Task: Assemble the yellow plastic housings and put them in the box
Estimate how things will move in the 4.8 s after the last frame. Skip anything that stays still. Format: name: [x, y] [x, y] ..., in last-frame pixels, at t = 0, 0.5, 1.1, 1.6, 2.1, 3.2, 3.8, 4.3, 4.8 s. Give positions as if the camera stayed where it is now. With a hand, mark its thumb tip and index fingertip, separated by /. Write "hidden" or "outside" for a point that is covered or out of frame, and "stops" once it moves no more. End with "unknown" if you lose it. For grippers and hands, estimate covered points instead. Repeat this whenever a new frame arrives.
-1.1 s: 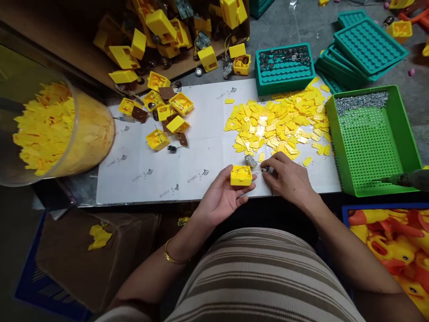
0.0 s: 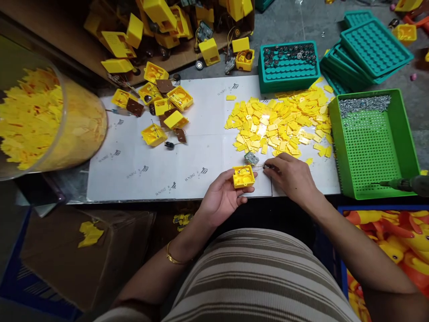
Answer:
yellow plastic housing with wired circuit board: [243, 177] [253, 179] [255, 180] [253, 182] [254, 194] [252, 187] [255, 195] [253, 192] [249, 191]
left hand: [236, 171]/[249, 169] [245, 175]/[257, 173] [256, 182]/[258, 167] [260, 191]/[261, 173] [267, 202]/[263, 187] [256, 181]/[261, 173] [259, 198]/[267, 181] [262, 188]/[265, 177] [255, 194]/[261, 176]
right hand: [267, 169]/[265, 166] [264, 172]/[263, 170] [263, 184]/[263, 184] [259, 196]/[268, 196] [265, 174]/[260, 160] [263, 204]/[258, 204] [277, 214]/[269, 215] [273, 213]/[264, 213] [265, 213]/[252, 208]

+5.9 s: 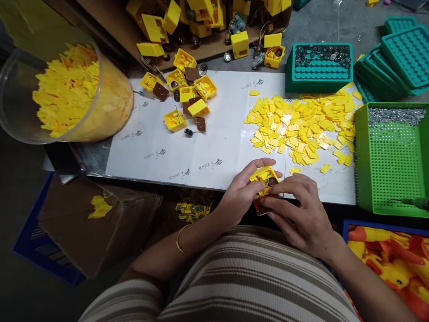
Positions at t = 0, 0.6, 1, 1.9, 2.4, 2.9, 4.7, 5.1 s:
yellow plastic housing with wired circuit board: [264, 181] [268, 184] [268, 186] [264, 186] [263, 179] [269, 185] [310, 179] [337, 180]
grey electric screwdriver: [424, 205] [424, 205] [424, 205] [424, 205] [424, 205] hidden hidden outside
left hand: [270, 183]/[274, 164] [266, 193]/[278, 168] [268, 195]/[278, 172] [271, 185]/[277, 170] [273, 184]/[272, 165] [264, 175]/[278, 168] [324, 182]/[315, 174] [352, 183]/[337, 176]
right hand: [271, 210]/[262, 203] [282, 193]/[276, 188] [279, 193]/[272, 189] [272, 179]/[267, 180] [275, 182]/[264, 177] [281, 187]/[267, 182] unknown

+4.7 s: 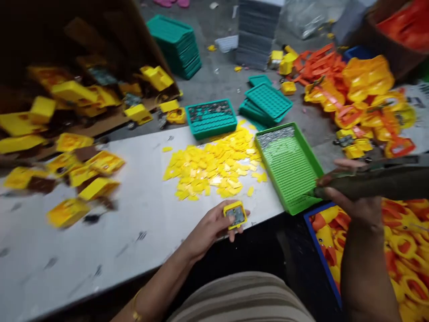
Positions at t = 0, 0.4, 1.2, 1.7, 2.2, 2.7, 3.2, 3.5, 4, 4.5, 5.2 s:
yellow plastic housing with wired circuit board: [235, 215] [261, 201] [259, 196] [261, 195] [260, 197] [260, 198] [254, 196] [247, 197] [237, 203] [235, 202] [235, 206]
grey electric screwdriver: hidden [382, 122] [368, 114] [365, 163] [351, 181] [353, 186] [351, 183] [336, 185] stops
left hand: [242, 215]/[242, 204] [267, 202]/[264, 194] [265, 195]/[262, 190] [265, 196]/[264, 189] [267, 196]/[266, 190] [265, 200]/[265, 190] [256, 200]/[257, 185] [237, 189]/[251, 183] [228, 198]/[240, 188] [228, 196]/[239, 186] [225, 198]/[239, 191]

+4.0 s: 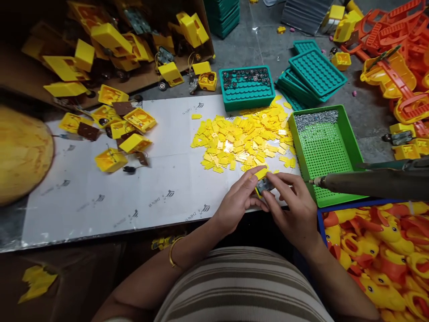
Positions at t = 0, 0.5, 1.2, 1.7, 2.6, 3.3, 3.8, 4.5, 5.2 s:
yellow plastic housing with wired circuit board: [263, 182] [262, 181] [262, 185] [261, 184] [260, 186] [255, 185] [255, 183] [255, 190] [254, 185]
left hand: [256, 176]/[267, 169] [258, 174]/[266, 166] [253, 175]/[266, 171] [254, 174]/[264, 168] [261, 184]/[268, 176] [261, 189]/[261, 173] [252, 187]/[262, 170] [258, 191]/[265, 173] [259, 191]/[260, 171]
right hand: [267, 192]/[265, 174] [268, 188]/[272, 180] [268, 201]/[271, 194] [268, 199]/[270, 193] [268, 204]/[267, 201] [264, 204]/[264, 203] [267, 196]/[265, 192] [266, 191]/[258, 185] [265, 190]/[258, 185]

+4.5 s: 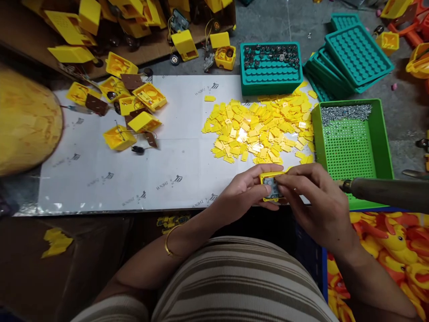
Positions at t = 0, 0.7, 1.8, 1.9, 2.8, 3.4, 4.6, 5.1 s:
yellow plastic housing with wired circuit board: [271, 186] [270, 181] [274, 175] [277, 178] [284, 190] [284, 191] [283, 188] [262, 175]
grey electric screwdriver: [391, 191] [391, 191] [412, 188] [417, 186] [416, 203] [415, 218] outside outside
left hand: [276, 189]/[283, 170] [276, 188]/[277, 166] [278, 177]/[280, 164] [280, 180]/[282, 168] [289, 192]/[292, 182] [290, 192]/[292, 183] [288, 189]/[289, 176] [260, 178]/[269, 157]
right hand: [283, 189]/[276, 181] [282, 187]/[275, 181] [399, 191]/[399, 164] [402, 198]/[405, 159] unknown

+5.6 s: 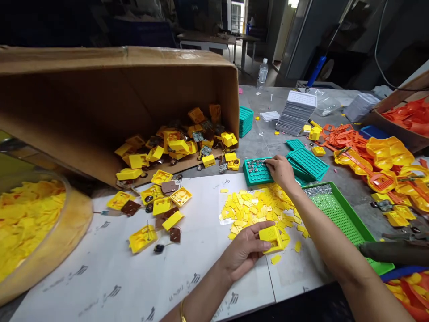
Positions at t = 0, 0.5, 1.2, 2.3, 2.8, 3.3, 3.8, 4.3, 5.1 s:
yellow plastic housing with wired circuit board: [271, 240] [270, 241] [269, 238] [255, 221] [254, 221] [251, 218] [241, 210] [243, 214] [248, 215]
left hand: [273, 248]/[273, 226] [275, 249]/[273, 228] [273, 247]/[271, 226] [258, 225]/[253, 210] [257, 224]/[253, 209] [255, 222]/[251, 207] [245, 211]/[243, 202] [248, 216]/[240, 208] [251, 217]/[244, 207]
right hand: [267, 164]/[263, 163] [266, 166]/[265, 165] [267, 167]/[263, 165] [273, 164]/[270, 163] [271, 165]/[267, 164] [272, 166]/[267, 164] [250, 216]/[244, 217] [253, 214]/[245, 213] [256, 185]/[254, 186]

